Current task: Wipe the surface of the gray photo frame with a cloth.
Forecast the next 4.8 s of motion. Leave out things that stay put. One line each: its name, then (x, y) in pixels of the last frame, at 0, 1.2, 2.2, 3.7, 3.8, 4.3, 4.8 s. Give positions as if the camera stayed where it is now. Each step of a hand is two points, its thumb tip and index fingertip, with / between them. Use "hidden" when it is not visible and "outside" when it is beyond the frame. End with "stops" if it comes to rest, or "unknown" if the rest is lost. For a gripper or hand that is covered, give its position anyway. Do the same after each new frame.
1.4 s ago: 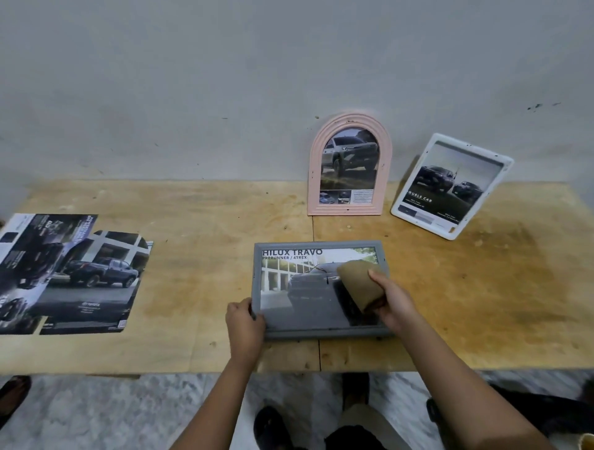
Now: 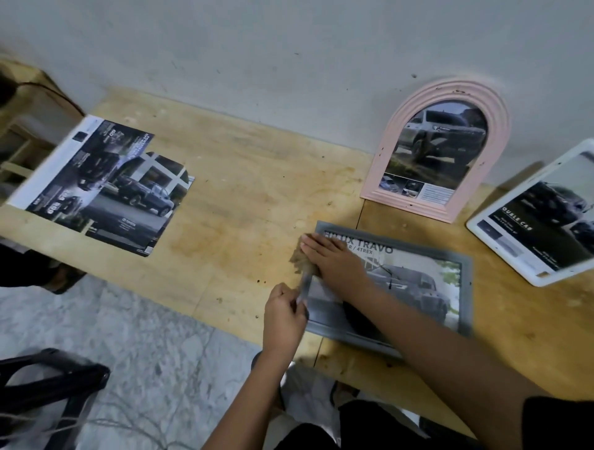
brown cloth: (303, 257) (357, 243) (454, 321) (374, 346) (359, 343) (309, 329) (347, 347)
gray photo frame: (385, 289) (391, 305) (384, 302) (384, 308) (383, 309) (388, 309) (384, 314)
left hand: (303, 299)/(301, 298) (316, 265)/(307, 266) (316, 265)/(306, 266) (319, 270)/(308, 271) (319, 270)/(308, 272) (322, 273)/(308, 281) (322, 273)/(309, 272)
right hand: (322, 272)/(304, 255) (371, 249)/(358, 228) (476, 334)/(463, 309) (360, 394)/(365, 367) (346, 386)/(346, 365) (315, 353)/(316, 333) (363, 352)/(358, 340)

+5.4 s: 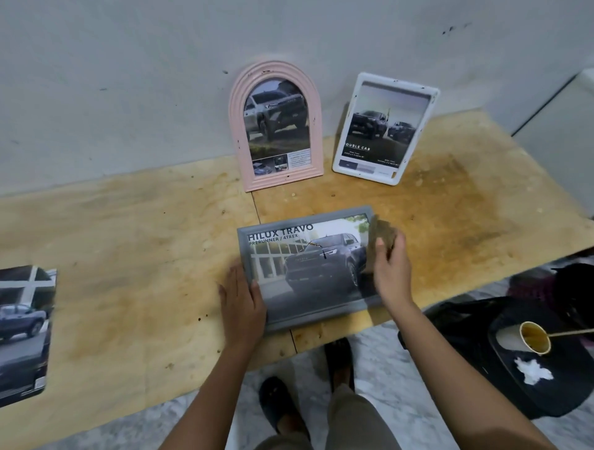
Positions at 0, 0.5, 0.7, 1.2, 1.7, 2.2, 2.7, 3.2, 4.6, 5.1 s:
brown cloth: (379, 239) (337, 243) (327, 242) (305, 246) (295, 260) (302, 281) (345, 287) (383, 234) (422, 240) (422, 240)
gray photo frame: (313, 268) (320, 266) (321, 265) (321, 265) (320, 265) (319, 265) (319, 266) (320, 266) (280, 251) (156, 205)
left hand: (252, 281)/(237, 261) (252, 283)/(239, 263) (253, 282)/(239, 264) (252, 282)/(239, 263) (250, 281)/(240, 262) (251, 281)/(239, 260) (250, 284)/(240, 261) (250, 282)/(239, 261) (215, 287)/(192, 272) (67, 248)/(36, 232)
right hand: (381, 237)/(385, 225) (325, 247)/(333, 229) (318, 245)/(326, 226) (294, 253)/(293, 241) (295, 269)/(286, 267) (311, 277)/(299, 275) (348, 267)/(349, 283) (407, 204)/(395, 209) (340, 216)/(343, 204) (223, 164)/(225, 153)

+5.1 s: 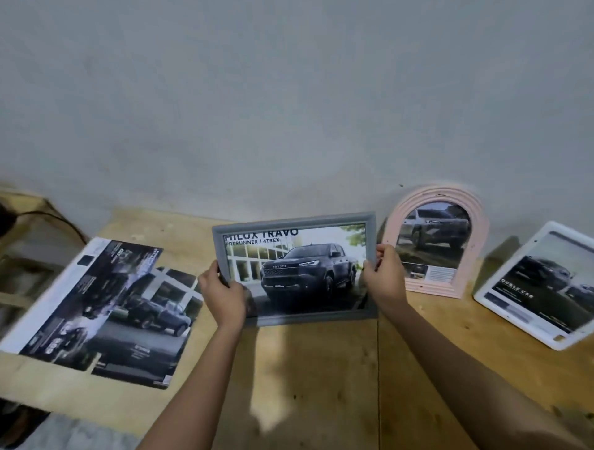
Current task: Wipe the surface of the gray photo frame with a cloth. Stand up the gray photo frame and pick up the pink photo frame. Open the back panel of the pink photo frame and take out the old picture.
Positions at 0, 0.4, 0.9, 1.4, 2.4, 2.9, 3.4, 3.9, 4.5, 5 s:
gray photo frame: (297, 269) (299, 238) (305, 230) (298, 226) stops
pink arched photo frame: (433, 242) (433, 242) (433, 242) (433, 242) (432, 244) (468, 265) (434, 361) (419, 375) stops
brown arched back panel: hidden hidden hidden hidden hidden hidden (437, 360) (422, 375) (427, 373) (428, 378)
arched picture with silver truck and dashboard print on reverse: (432, 242) (432, 242) (432, 242) (432, 242) (431, 245) (466, 267) hidden hidden hidden hidden
left hand: (229, 281)/(217, 261) (234, 230)/(231, 214) (245, 220)/(240, 203) (243, 205)/(233, 192) (399, 211)/(397, 208) (418, 219)/(426, 238) (382, 319)/(383, 305) (362, 339)/(365, 318) (366, 400)/(359, 384) (366, 409)/(359, 394)
right hand: (367, 260)/(372, 249) (355, 241)/(362, 232) (362, 238)/(369, 222) (361, 225)/(373, 202) (479, 261)/(469, 255) (523, 296)/(517, 286) (476, 425)/(471, 404) (447, 443)/(439, 421) (395, 394)/(374, 363) (410, 397)/(360, 381)

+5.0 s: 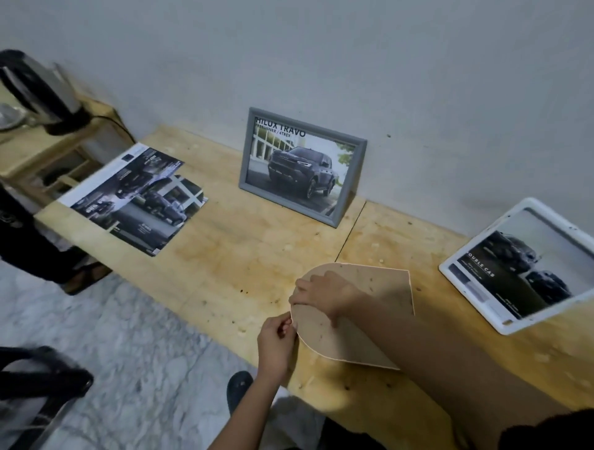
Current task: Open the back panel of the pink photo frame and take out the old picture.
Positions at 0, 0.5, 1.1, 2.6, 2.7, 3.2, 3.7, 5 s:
pink arched photo frame: (355, 315) (356, 315) (356, 315) (284, 305) (287, 304) (281, 295) (286, 296) (292, 299)
brown arched back panel: (355, 315) (356, 315) (356, 313) (382, 330) (383, 323) (389, 328) (370, 317) (380, 321)
left hand: (293, 321)/(294, 311) (288, 322)/(291, 312) (291, 324)/(298, 316) (232, 275)/(229, 282) (230, 274)/(229, 283) (213, 276)/(214, 283) (219, 276)/(216, 280) (220, 278)/(219, 282)
right hand: (332, 324)/(296, 300) (322, 317)/(277, 296) (323, 313)/(295, 299) (439, 321)/(455, 348) (441, 351)/(436, 372) (384, 377)/(392, 391) (328, 326)/(339, 320) (326, 308)/(325, 314)

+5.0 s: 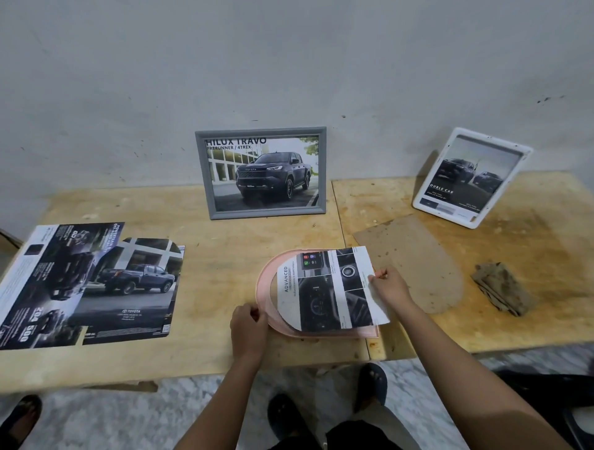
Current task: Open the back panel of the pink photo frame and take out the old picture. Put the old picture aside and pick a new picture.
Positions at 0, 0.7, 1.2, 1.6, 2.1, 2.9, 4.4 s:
arched picture with silver truck and dashboard print on reverse: (330, 289) (345, 265) (293, 239) (236, 239) (136, 262) (58, 288) (62, 291)
arched picture of dark pickup truck: (130, 289) (130, 289) (130, 289) (130, 289) (130, 289) (130, 289) (169, 289)
left hand: (260, 308)/(261, 313) (259, 317)/(261, 322) (264, 320)/(265, 312) (223, 283)/(231, 277) (107, 315)/(99, 299) outside (69, 309)/(37, 286)
right hand: (372, 276)/(378, 279) (384, 248)/(386, 251) (339, 229)/(336, 226) (268, 256)/(263, 238) (186, 277)/(186, 268) (61, 310)/(59, 306) (188, 278)/(197, 272)

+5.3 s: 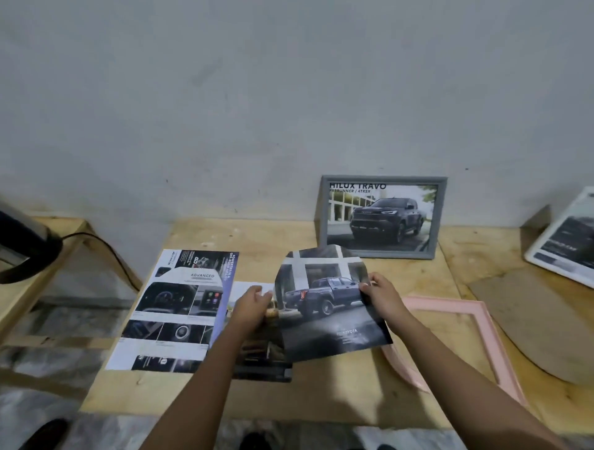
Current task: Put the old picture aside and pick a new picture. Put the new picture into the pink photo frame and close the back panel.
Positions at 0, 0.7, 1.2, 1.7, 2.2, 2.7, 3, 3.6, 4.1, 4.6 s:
brown arched back panel: (538, 322) (538, 322) (538, 322) (538, 322) (538, 322) (538, 322) (538, 322) (540, 326) (566, 284) (499, 291)
arched picture of dark pickup truck: (329, 302) (545, 285) (501, 336) (480, 344) (467, 342) (461, 347) (494, 347) (492, 352) stops
left hand: (269, 293)/(265, 292) (428, 273)/(426, 280) (415, 301)/(417, 313) (447, 352)/(416, 319) (441, 356)/(425, 319) (442, 364)/(426, 336) (524, 330)/(504, 307) (568, 352)/(526, 336) outside/(577, 313) (489, 312)/(472, 299)
right hand: (361, 285)/(360, 286) (526, 265)/(523, 262) (469, 368)/(450, 355) (463, 382)/(453, 326) (471, 388)/(456, 329) (471, 370)/(459, 340) (535, 316)/(524, 309) (590, 319)/(580, 318) outside (576, 306)/(570, 288)

